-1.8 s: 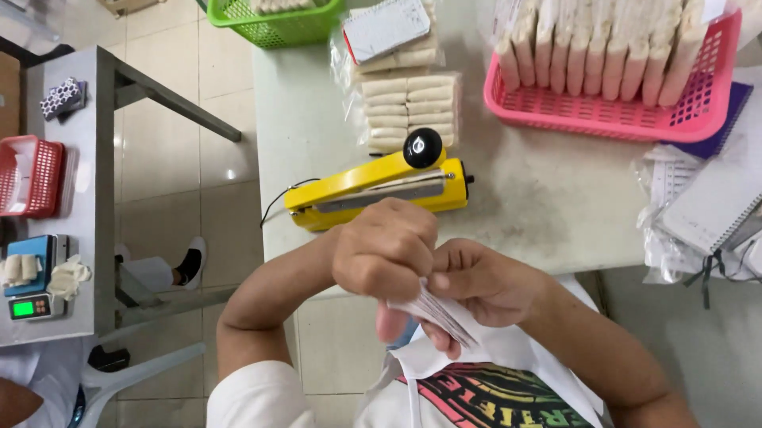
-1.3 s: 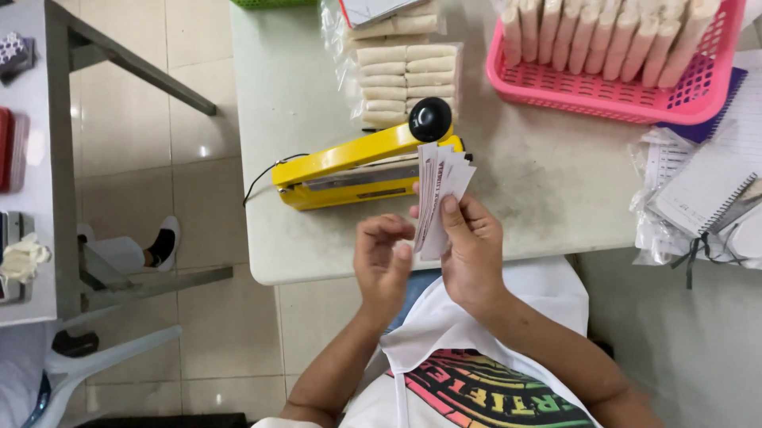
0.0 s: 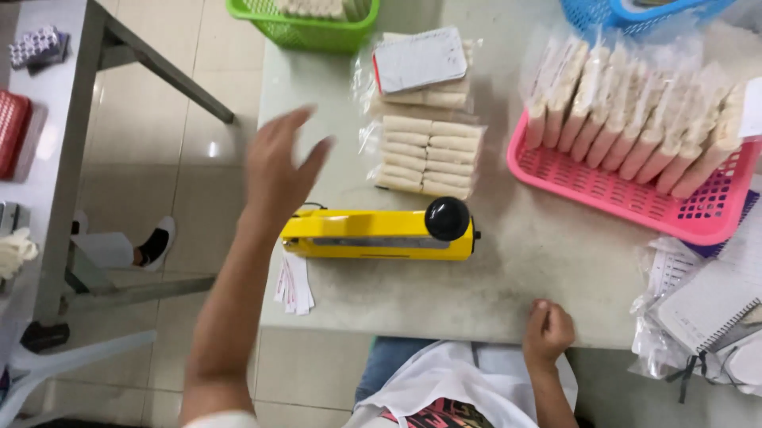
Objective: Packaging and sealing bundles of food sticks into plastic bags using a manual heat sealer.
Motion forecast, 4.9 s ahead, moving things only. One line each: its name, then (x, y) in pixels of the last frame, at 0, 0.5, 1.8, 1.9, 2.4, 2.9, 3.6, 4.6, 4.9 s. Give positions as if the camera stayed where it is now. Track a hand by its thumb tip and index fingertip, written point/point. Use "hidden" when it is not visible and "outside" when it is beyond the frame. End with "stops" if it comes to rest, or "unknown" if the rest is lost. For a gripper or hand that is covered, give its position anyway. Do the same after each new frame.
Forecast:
small spiral notebook with red edge: (419, 61) (425, 62) (711, 302) stops
stack of bagged food sticks: (429, 158) (429, 158) (429, 158) (429, 158) (433, 151) (437, 153) (445, 149) (578, 314) (561, 294)
clear bag of food sticks: (430, 153) (430, 153) (430, 153) (430, 153) (434, 145) (438, 148) (446, 143) (580, 311) (564, 291)
left hand: (324, 145)/(309, 113) (419, 108)/(446, 19) (381, 123)/(360, 124) (399, 114)/(382, 123) (413, 90)/(408, 114) (432, 99)/(426, 120) (441, 82)/(427, 114) (551, 242)/(534, 249) (478, 299)/(495, 307)
right hand: (549, 304)/(538, 308) (543, 300)/(536, 311) (577, 231)/(566, 226) (504, 180)/(496, 173) (469, 101)/(453, 126) (479, 95)/(464, 126) (483, 89)/(475, 119) (647, 277)/(620, 303) (609, 264)/(622, 248)

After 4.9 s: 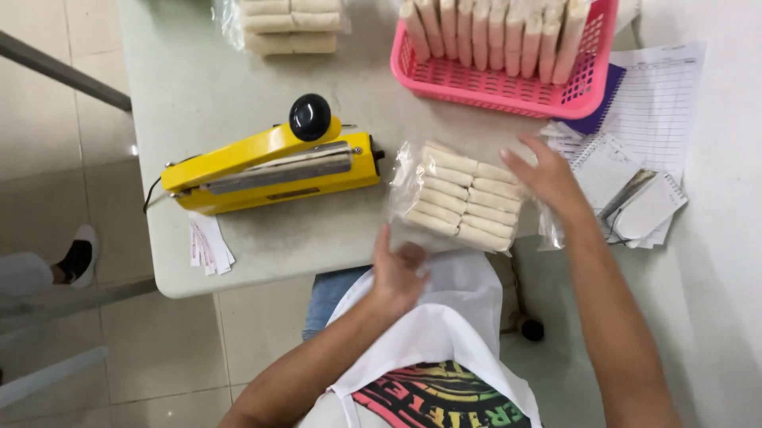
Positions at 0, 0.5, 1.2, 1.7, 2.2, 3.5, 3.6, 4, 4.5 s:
stack of bagged food sticks: (464, 200) (467, 186) (448, 175) (446, 168) (473, 183) (461, 178) (462, 178) (465, 178) (454, 174)
clear bag of food sticks: (467, 196) (469, 182) (448, 170) (445, 164) (474, 179) (465, 174) (467, 172) (468, 172) (455, 171)
left hand: (385, 219)/(411, 228) (411, 147)/(457, 175) (500, 171)/(494, 141) (493, 173)/(482, 135) (437, 160)/(413, 137) (437, 125)/(420, 151) (436, 129)/(421, 151) (435, 147)/(405, 138) (477, 162)/(477, 133)
right hand: (496, 158)/(512, 144) (443, 157)/(450, 168) (472, 184)/(493, 145) (471, 174)/(489, 143) (518, 178)/(513, 179) (498, 177)/(488, 171) (498, 177)/(489, 170) (500, 176)/(503, 171) (486, 172)/(492, 143)

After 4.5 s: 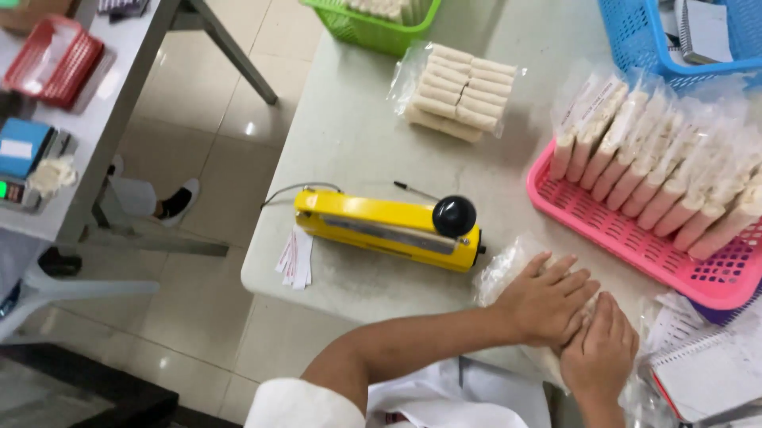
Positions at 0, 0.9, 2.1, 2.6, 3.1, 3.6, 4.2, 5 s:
stack of bagged food sticks: (550, 303) (542, 317) (550, 322) (547, 321) (550, 325) (539, 292) (542, 293) (554, 294)
clear bag of food sticks: (552, 301) (550, 314) (561, 313) (558, 311) (561, 315) (542, 287) (546, 288) (560, 291)
left hand: (586, 310)/(596, 281) (582, 308)/(589, 288) (585, 305)/(590, 282) (582, 303)/(588, 283) (580, 306)/(596, 291) (590, 359)/(623, 308) (583, 362)/(610, 327) (577, 316)/(599, 283)
right hand: (586, 318)/(605, 293) (594, 307)/(620, 281) unknown

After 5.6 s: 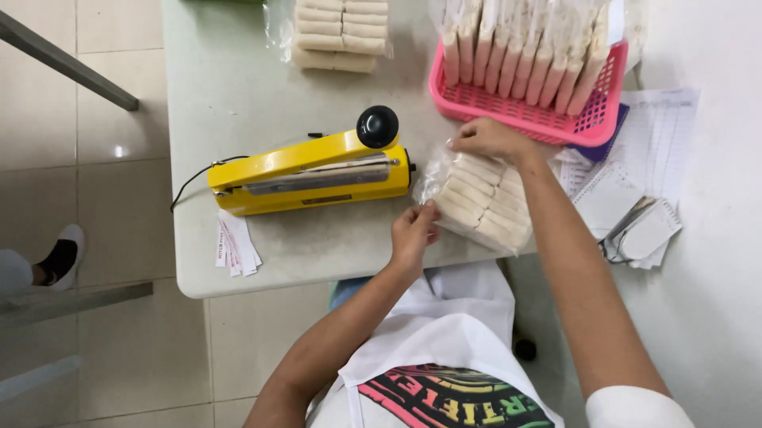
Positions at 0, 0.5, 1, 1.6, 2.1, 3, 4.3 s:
clear bag of food sticks: (486, 197) (473, 211) (371, 238) (365, 258) (370, 261) (361, 256) (335, 218)
left hand: (431, 204)/(434, 212) (417, 217)/(419, 213) (334, 252)/(345, 240) (354, 263)/(351, 243) (350, 253)/(359, 250) (330, 257)/(333, 257) (320, 208)/(312, 193)
right hand: (452, 152)/(455, 153) (491, 196)/(499, 193) (402, 239)/(406, 235) (374, 264)/(365, 236) (381, 252)/(374, 248) (392, 251)/(387, 246) (353, 133)/(372, 143)

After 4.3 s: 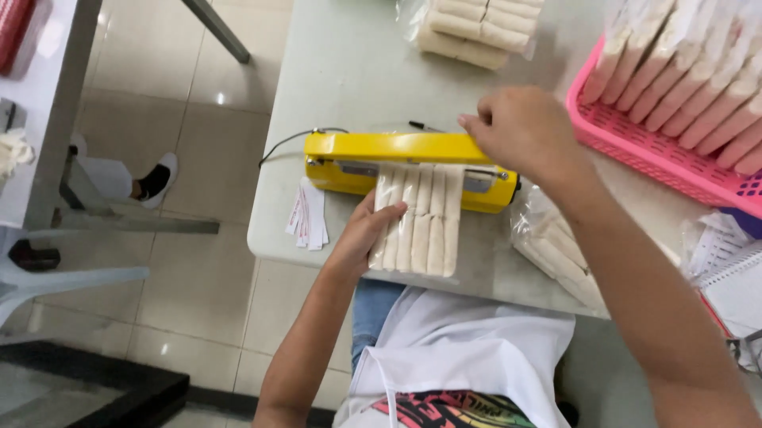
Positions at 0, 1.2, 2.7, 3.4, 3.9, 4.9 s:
clear bag of food sticks: (418, 220) (410, 225) (437, 258) (433, 253) (433, 251) (453, 259)
single printed paper label: hidden hidden hidden (293, 213) (259, 188) (462, 254)
left hand: (407, 205)/(399, 187) (400, 194)/(403, 198) (293, 227)/(289, 222) (285, 221)/(266, 199) (260, 197)/(252, 197) (460, 260)/(460, 257)
right hand: (469, 132)/(485, 148) (491, 141)/(502, 166) (479, 261)/(477, 255) (478, 255)/(476, 246) (476, 253)/(475, 247) (469, 260)/(465, 251)

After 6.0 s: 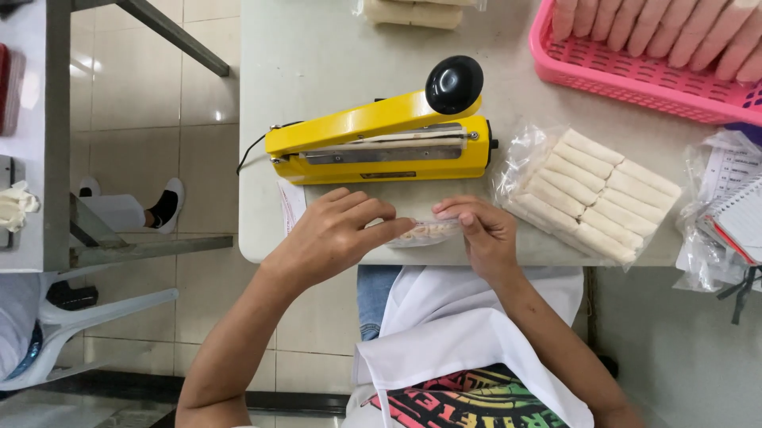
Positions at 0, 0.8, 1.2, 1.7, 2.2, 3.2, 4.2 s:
clear bag of food sticks: (425, 232) (424, 230) (414, 234) (421, 207) (388, 210) (388, 212) outside
single printed paper label: (431, 224) (435, 223) (418, 228) (418, 149) (387, 150) (386, 152) outside
yellow heat sealer with black knob: (379, 145) (379, 145) (379, 145) (379, 145) (370, 145) (372, 152) (379, 169)
left hand: (395, 230)/(409, 227) (411, 251)/(425, 224) (368, 234)/(356, 219) (418, 194)/(413, 188) (382, 183)/(383, 179) (384, 184)/(381, 185) (522, 220)/(531, 189)
right hand: (462, 211)/(441, 215) (459, 210)/(442, 216) (467, 210)/(450, 218) (453, 124)/(458, 133) (433, 85)/(460, 108) (447, 100)/(462, 116) outside

